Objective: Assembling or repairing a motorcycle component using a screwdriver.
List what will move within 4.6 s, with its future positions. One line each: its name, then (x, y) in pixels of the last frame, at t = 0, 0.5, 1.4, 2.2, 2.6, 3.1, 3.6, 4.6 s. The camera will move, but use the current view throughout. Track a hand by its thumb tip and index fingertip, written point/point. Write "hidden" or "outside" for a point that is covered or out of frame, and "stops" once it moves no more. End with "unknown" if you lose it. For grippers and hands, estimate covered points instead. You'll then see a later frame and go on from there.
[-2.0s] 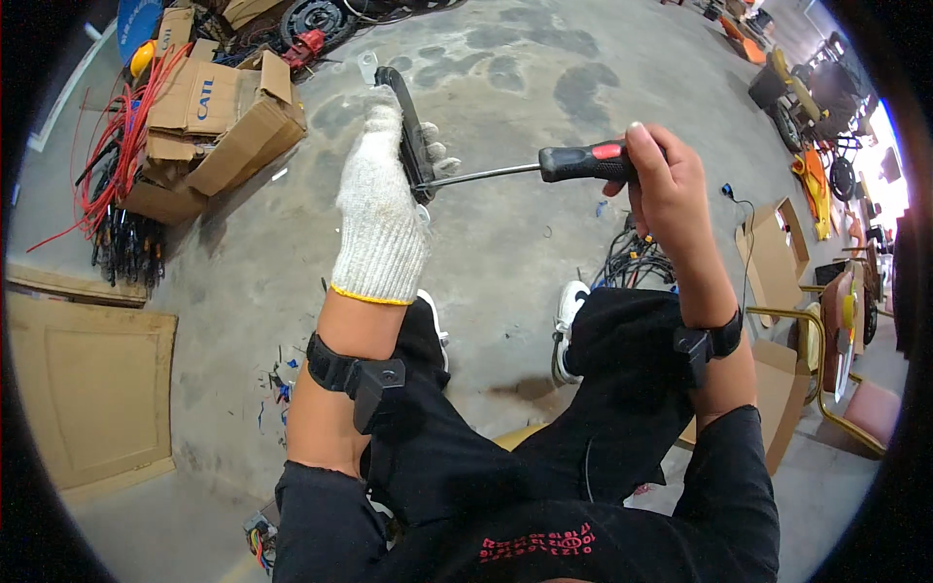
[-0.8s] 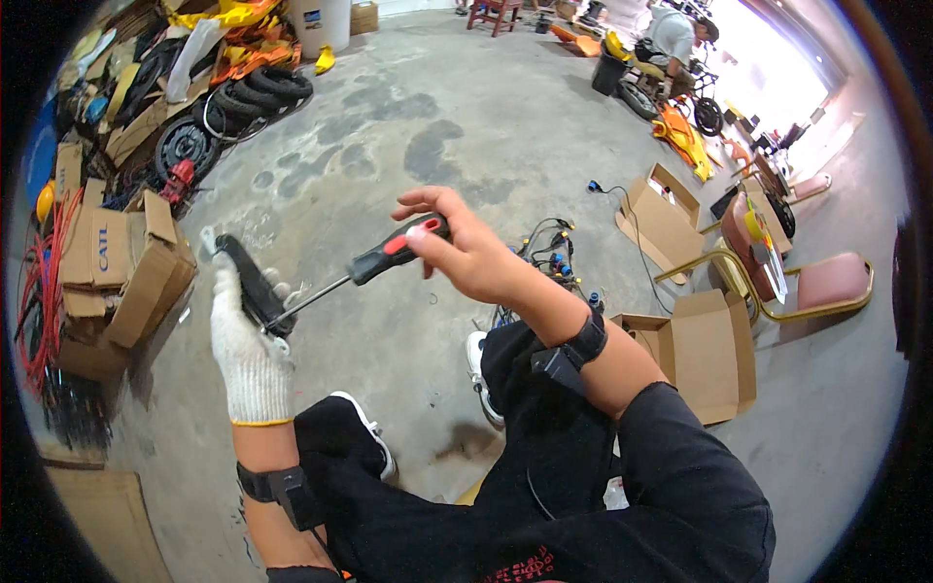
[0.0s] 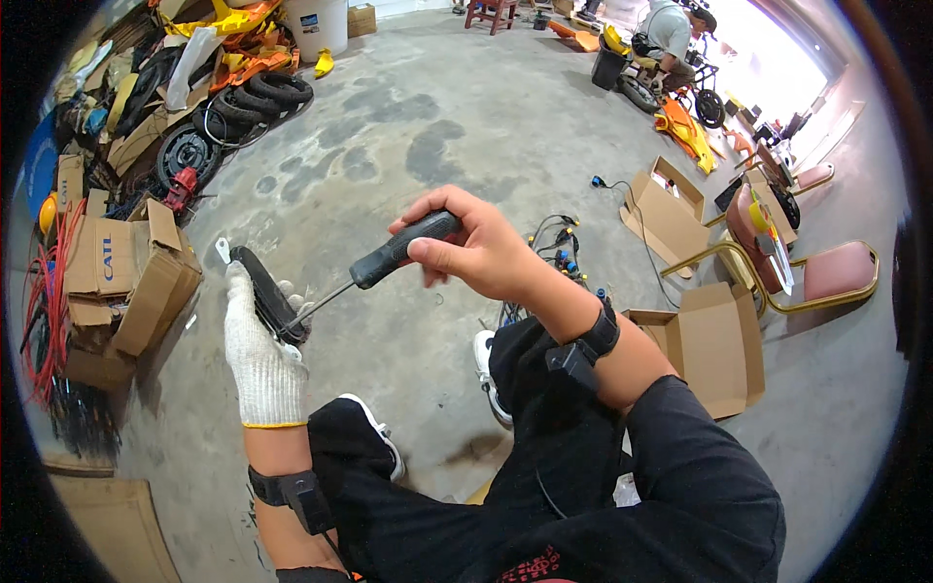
red and black screwdriver: (375, 265) (376, 265) (376, 265) (375, 264) (378, 271) (371, 271) (385, 264) (442, 233)
right hand: (411, 244)/(406, 216) (417, 237)/(408, 202) (412, 248)/(407, 215) (410, 261)/(402, 203) (404, 254)/(409, 230) (410, 248)/(403, 227) (433, 231)/(421, 194) (461, 170)/(451, 186)

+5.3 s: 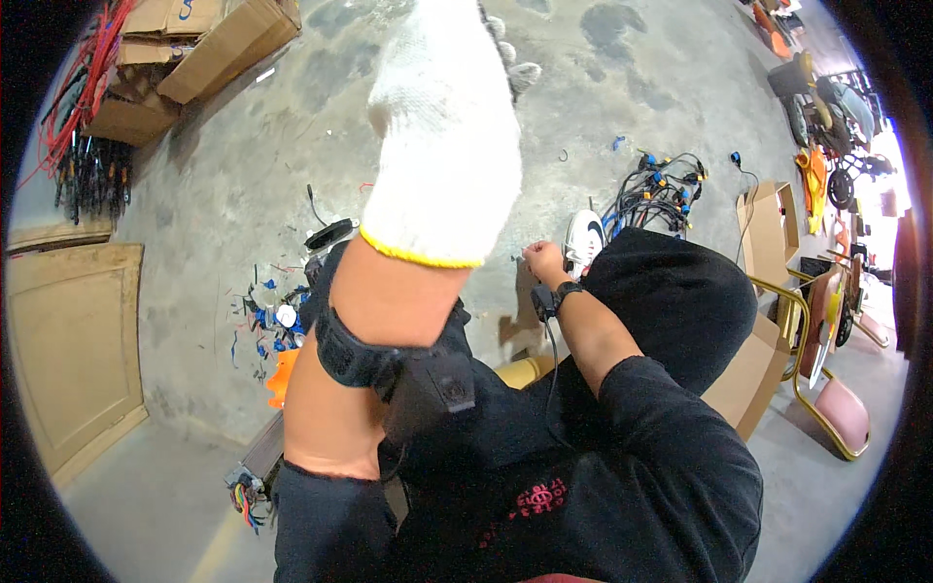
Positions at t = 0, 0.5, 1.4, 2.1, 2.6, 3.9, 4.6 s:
red and black screwdriver: hidden hidden (544, 188) (649, 193) (659, 177) (648, 185) (658, 185)
black oval motorcycle instrument panel: hidden (507, 44) (524, 18) (534, 15) (575, 16) (566, 30) (556, 37)
left hand: outside/(472, 2) outside/(468, 8) outside outside outside outside/(587, 6) outside/(575, 13)
right hand: (525, 249)/(526, 251) (508, 256)/(515, 251) (544, 138)/(546, 136) (639, 89)/(640, 88) (643, 84)/(648, 88) (610, 91)/(617, 98) (628, 95)/(631, 104)

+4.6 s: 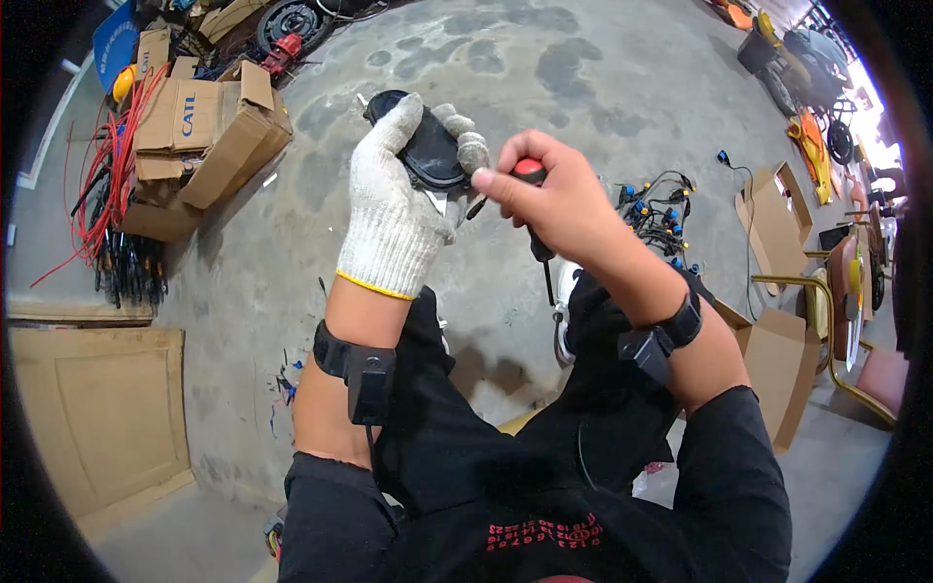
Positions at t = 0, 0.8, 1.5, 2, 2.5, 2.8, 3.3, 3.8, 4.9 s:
red and black screwdriver: (541, 242) (567, 103) (588, 101) (579, 108) (571, 118) (571, 121) (556, 120) (554, 139) (536, 155)
black oval motorcycle instrument panel: (421, 141) (407, 144) (417, 149) (415, 154) (414, 159) (409, 159) (398, 161) (397, 165) (390, 161)
left hand: (406, 102)/(433, 111) (398, 108)/(415, 118) (409, 113)/(427, 121) (410, 116)/(425, 123) (411, 123)/(421, 134) (410, 122)/(417, 136) (399, 128)/(407, 139) (403, 133)/(405, 145) (397, 127)/(399, 139)
right hand: (483, 173)/(502, 175) (603, 70)/(654, 21) (617, 66)/(680, 26) (609, 79)/(668, 32) (582, 103)/(655, 39) (578, 101)/(634, 53) (598, 93)/(615, 49) (615, 92)/(593, 71) (585, 128)/(580, 135)

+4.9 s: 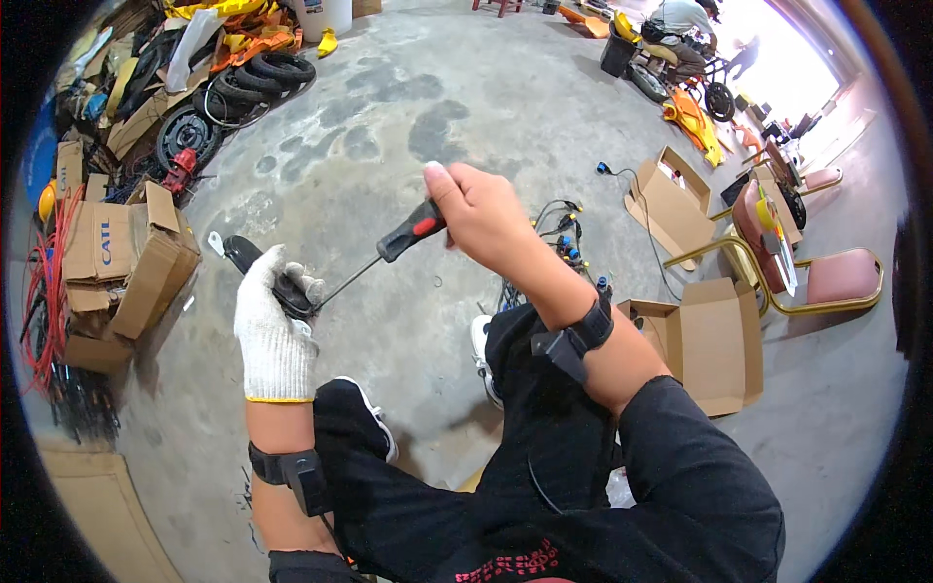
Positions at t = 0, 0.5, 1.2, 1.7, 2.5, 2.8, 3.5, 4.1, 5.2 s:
right hand: (433, 204)/(434, 209) (432, 167)/(420, 170) (431, 185)/(436, 206) (444, 161)/(426, 154) (439, 168)/(419, 177) (430, 197)/(430, 187) (427, 187)/(427, 185) (424, 198)/(422, 194) (420, 218)/(421, 215)

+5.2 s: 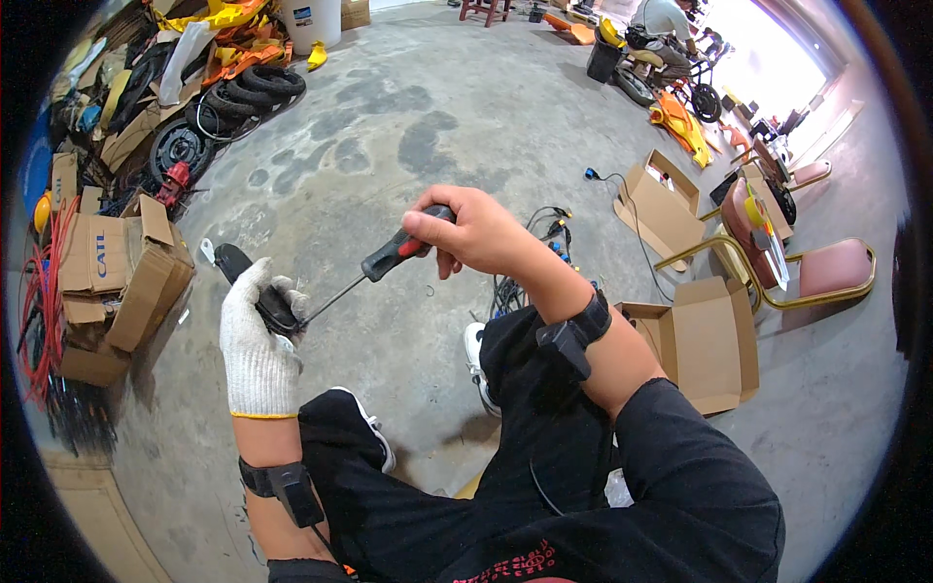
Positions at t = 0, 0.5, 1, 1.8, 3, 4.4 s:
red and black screwdriver: (383, 259) (383, 257) (381, 248) (382, 249) (382, 253) (469, 207)
black oval motorcycle instrument panel: (262, 291) (268, 293) (269, 292) (269, 292) (258, 286) (292, 266)
left hand: (263, 264)/(266, 275) (268, 266)/(272, 277) (268, 263)/(273, 274) (269, 263)/(272, 277) (274, 274)/(273, 272) (295, 249)/(307, 247)
right hand: (408, 226)/(409, 223) (411, 210)/(411, 217) (415, 211)/(403, 183) (410, 217)/(400, 190) (413, 220)/(412, 209) (511, 158)/(502, 158)

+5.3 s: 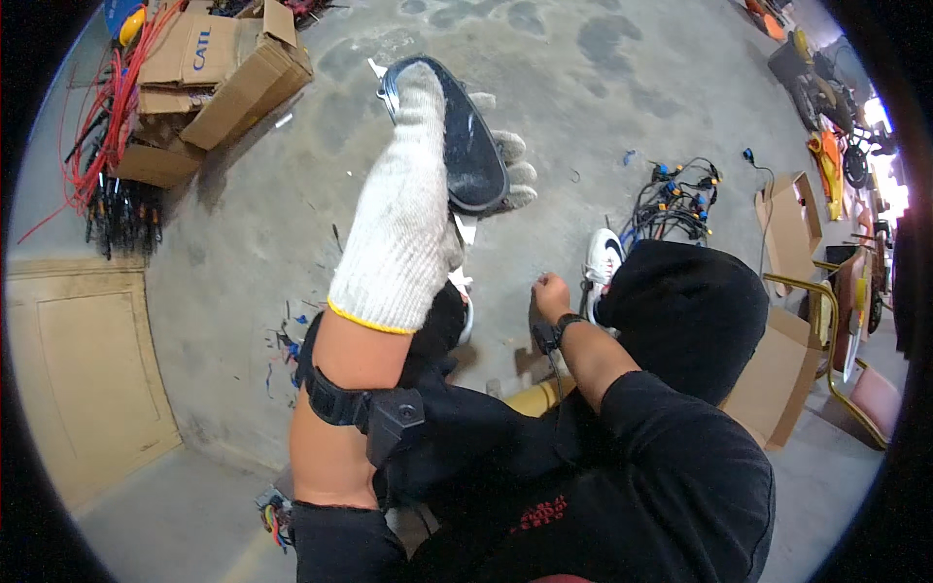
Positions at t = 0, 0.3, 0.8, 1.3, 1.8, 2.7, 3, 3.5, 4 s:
red and black screwdriver: hidden hidden hidden (526, 273) (610, 154) (675, 161) (689, 166) (682, 142) (673, 165)
black oval motorcycle instrument panel: (456, 137) (473, 114) (480, 114) (470, 95) (489, 76) (594, 30) (598, 32) (611, 34) (609, 53)
left hand: (449, 77)/(507, 114) (405, 51)/(515, 86) (420, 55)/(519, 90) (404, 33)/(512, 65) (441, 19)/(520, 45) outside/(591, 13) (628, 42)/(558, 9) (622, 13)/(585, 6) outside/(614, 42)
right hand: (537, 284)/(542, 279) (533, 290)/(542, 289) (538, 290)/(539, 293) (533, 232)/(535, 232) (592, 67)/(592, 66) (636, 100)/(642, 88) (653, 102)/(659, 89) (633, 107)/(647, 85) (624, 120)/(614, 74)

